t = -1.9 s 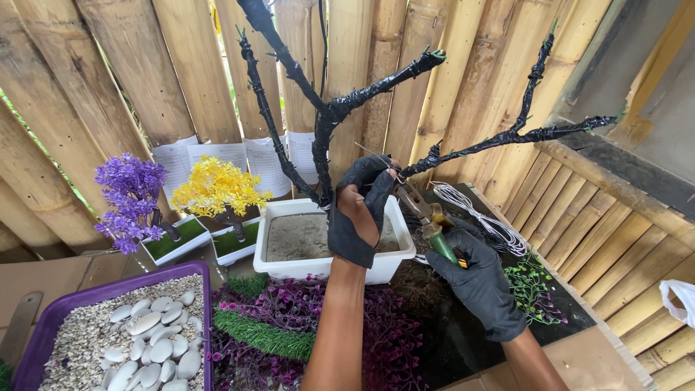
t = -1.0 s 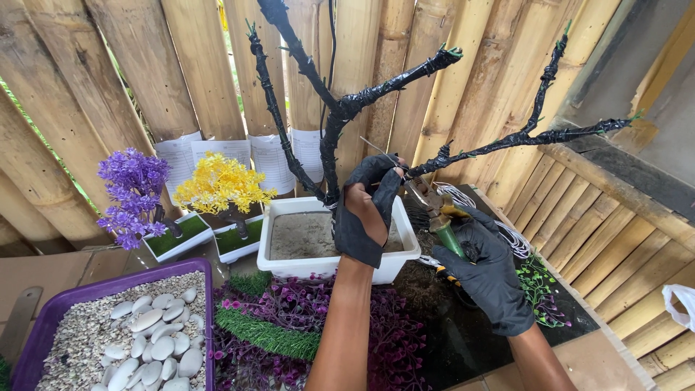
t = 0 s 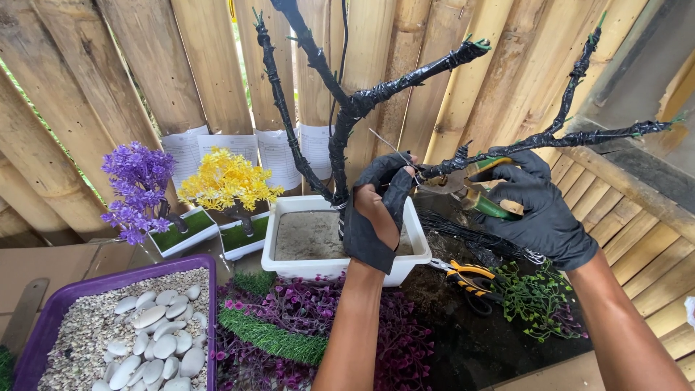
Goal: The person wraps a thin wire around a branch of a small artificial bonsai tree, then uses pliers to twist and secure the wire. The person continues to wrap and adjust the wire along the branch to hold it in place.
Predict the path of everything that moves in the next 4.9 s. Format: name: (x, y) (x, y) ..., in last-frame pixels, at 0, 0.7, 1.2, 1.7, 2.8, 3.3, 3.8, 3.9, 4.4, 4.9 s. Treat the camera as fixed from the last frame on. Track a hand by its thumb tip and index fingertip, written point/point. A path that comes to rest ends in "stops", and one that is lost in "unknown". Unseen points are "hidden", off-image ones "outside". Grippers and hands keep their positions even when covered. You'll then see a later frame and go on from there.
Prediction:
green and yellow handled pliers: (471, 190) (469, 189) (468, 191) (465, 195) (454, 201) (449, 198) (449, 195) (448, 194) (447, 196) (442, 197)
left hand: (411, 169)/(416, 158) (412, 169)/(416, 157) (426, 163)/(417, 155) (425, 158)/(412, 154) (417, 161)/(403, 152) (426, 162)/(397, 148) (416, 158)/(392, 154) (419, 167)/(391, 160) (420, 153)/(395, 149) (417, 152)/(396, 145)
right hand: (471, 218)/(485, 206) (471, 218)/(469, 206) (459, 223)/(462, 188) (453, 230)/(456, 189) (438, 240)/(447, 199) (436, 232)/(438, 201) (437, 225)/(438, 193) (438, 226)/(437, 194) (433, 226)/(437, 195) (428, 233)/(433, 209)

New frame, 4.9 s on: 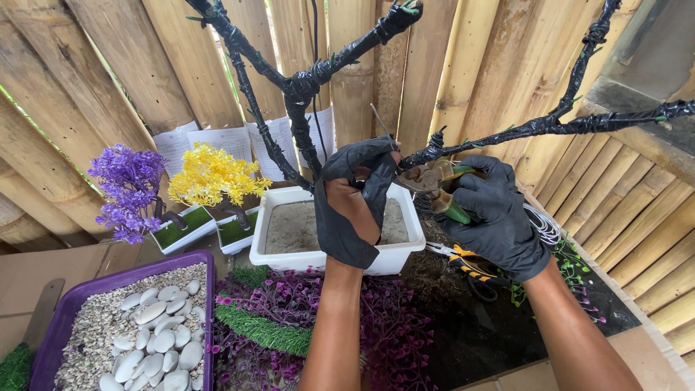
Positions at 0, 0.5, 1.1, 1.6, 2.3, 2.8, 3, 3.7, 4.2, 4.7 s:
green and yellow handled pliers: (442, 187) (443, 189) (449, 217) (428, 248) (417, 246) (415, 246) (414, 247) (421, 248) stops
short thin metal wire: (392, 142) (394, 141) (389, 151) (392, 160) stops
left hand: (409, 140)/(386, 135) (405, 143)/(386, 134) (404, 143)/(384, 139) (392, 174)/(393, 159) (396, 175)/(395, 161) (397, 175)/(397, 161) (398, 177)/(398, 163) stops
right hand: (428, 226)/(433, 200) (427, 230)/(433, 203) (436, 261)/(442, 232) (417, 289)/(425, 263) (400, 278)/(403, 256) (394, 283)/(405, 265) (392, 283)/(403, 262) (407, 281)/(412, 280) (408, 282)/(411, 264) (410, 279)/(411, 269)

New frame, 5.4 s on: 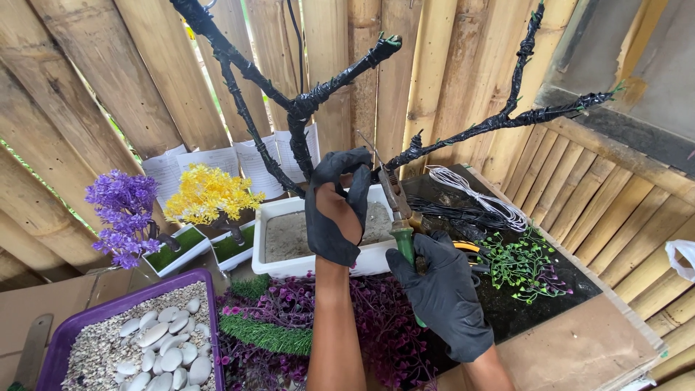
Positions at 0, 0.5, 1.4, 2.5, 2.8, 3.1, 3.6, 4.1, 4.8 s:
left hand: (365, 171)/(364, 154) (367, 182)/(371, 162) (370, 177)/(375, 164) (372, 176)/(369, 161) (366, 169)/(372, 163) (366, 168)/(366, 159) stops
right hand: (390, 254)/(388, 243) (389, 252)/(388, 245) (390, 253)/(394, 256) (387, 255)/(392, 248) (386, 253)/(388, 245) (383, 254)/(387, 248) (391, 252)/(386, 246) (390, 256)/(392, 235) (384, 254)/(385, 244)

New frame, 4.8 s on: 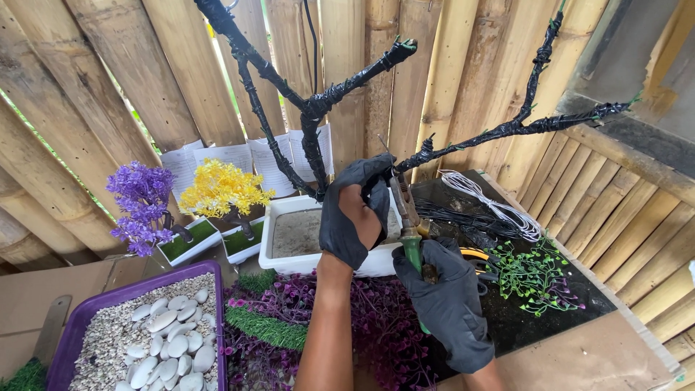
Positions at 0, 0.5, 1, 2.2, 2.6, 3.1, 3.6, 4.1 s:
green and yellow handled pliers: (412, 231) (413, 230) (408, 230) (475, 192) (462, 181) (451, 175) (449, 171) (449, 168)
left hand: (385, 185)/(386, 160) (383, 185)/(387, 162) (382, 183)/(388, 161) (394, 183)/(392, 162) (393, 181)/(393, 165) (391, 180)/(396, 170) (390, 182)/(389, 159) (390, 181)/(395, 162)
right hand: (398, 258)/(399, 248) (398, 256)/(404, 253) (424, 245)/(418, 234) (476, 224)/(471, 204) (470, 218)/(469, 192) (458, 209)/(448, 180) (460, 200)/(461, 187) (452, 189)/(437, 159)

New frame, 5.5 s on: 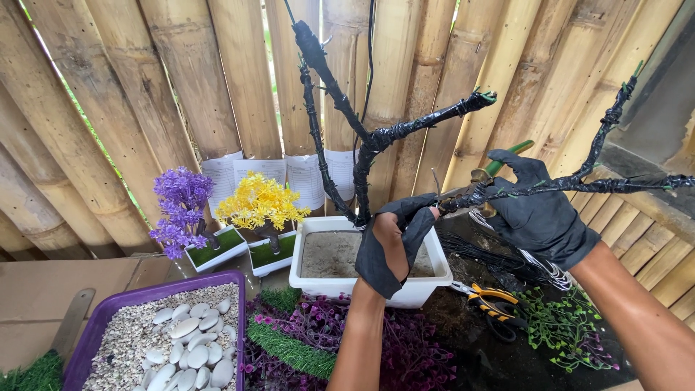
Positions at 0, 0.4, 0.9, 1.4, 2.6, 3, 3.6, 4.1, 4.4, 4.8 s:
green and yellow handled pliers: (483, 192) (485, 194) (490, 202) (482, 206) (475, 203) (481, 203) (472, 211) (475, 218) (478, 223) (480, 232)
short thin metal wire: (438, 191) (436, 188) (436, 191) (436, 193) (434, 194) (435, 200) (434, 202) (438, 204) (441, 206) (436, 201)
left hand: (433, 213)/(437, 201) (430, 213)/(437, 201) (427, 210)/(434, 199) (439, 205)/(434, 197) (438, 204)/(429, 198) (441, 206)/(431, 196) (448, 208)/(434, 190) (449, 200)/(433, 178) (453, 207)/(447, 189) (451, 212)/(436, 181)
right hand: (494, 205)/(476, 188) (497, 197)/(481, 186) (482, 211)/(485, 186) (464, 203)/(470, 164) (460, 192)/(458, 179) (461, 191)/(458, 179) (461, 200)/(452, 179) (468, 201)/(467, 178) (467, 218)/(474, 192) (453, 231)/(475, 202)

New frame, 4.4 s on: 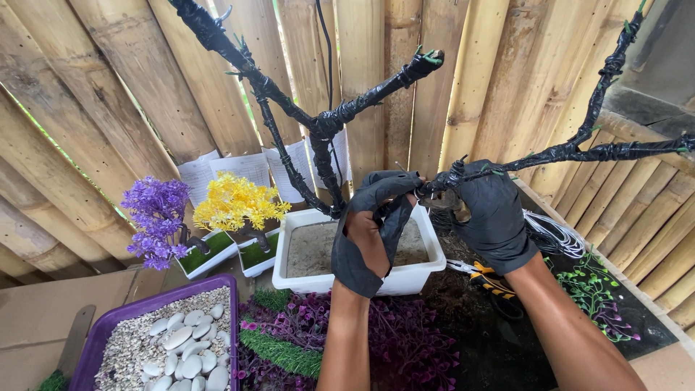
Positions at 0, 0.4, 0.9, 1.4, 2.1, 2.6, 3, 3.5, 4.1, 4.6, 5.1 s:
green and yellow handled pliers: (454, 202) (458, 210) (458, 217) (468, 220) (474, 305) (454, 313) (451, 324) stops
short thin metal wire: (416, 187) (412, 182) (417, 176) (413, 185) (404, 184) (405, 187) (403, 187) (399, 189) (403, 189) (395, 200) (398, 197)
left hand: (421, 189)/(414, 170) (423, 193)/(406, 162) (424, 196)/(403, 160) (426, 197)/(409, 170) (401, 197)/(409, 186) (410, 197)/(398, 176) (413, 196)/(398, 174) (402, 188)/(383, 170) (423, 204)/(389, 171) (395, 196)/(403, 185) (397, 215)/(395, 189)
right hand: (449, 196)/(455, 167) (436, 210)/(456, 177) (438, 222)/(459, 206) (456, 230)/(475, 204) (465, 301)/(474, 289) (445, 328)/(463, 283) (408, 202)/(405, 195) (411, 178)/(417, 167) (412, 186)/(416, 181) (414, 216)/(390, 189) (422, 240)/(388, 226)

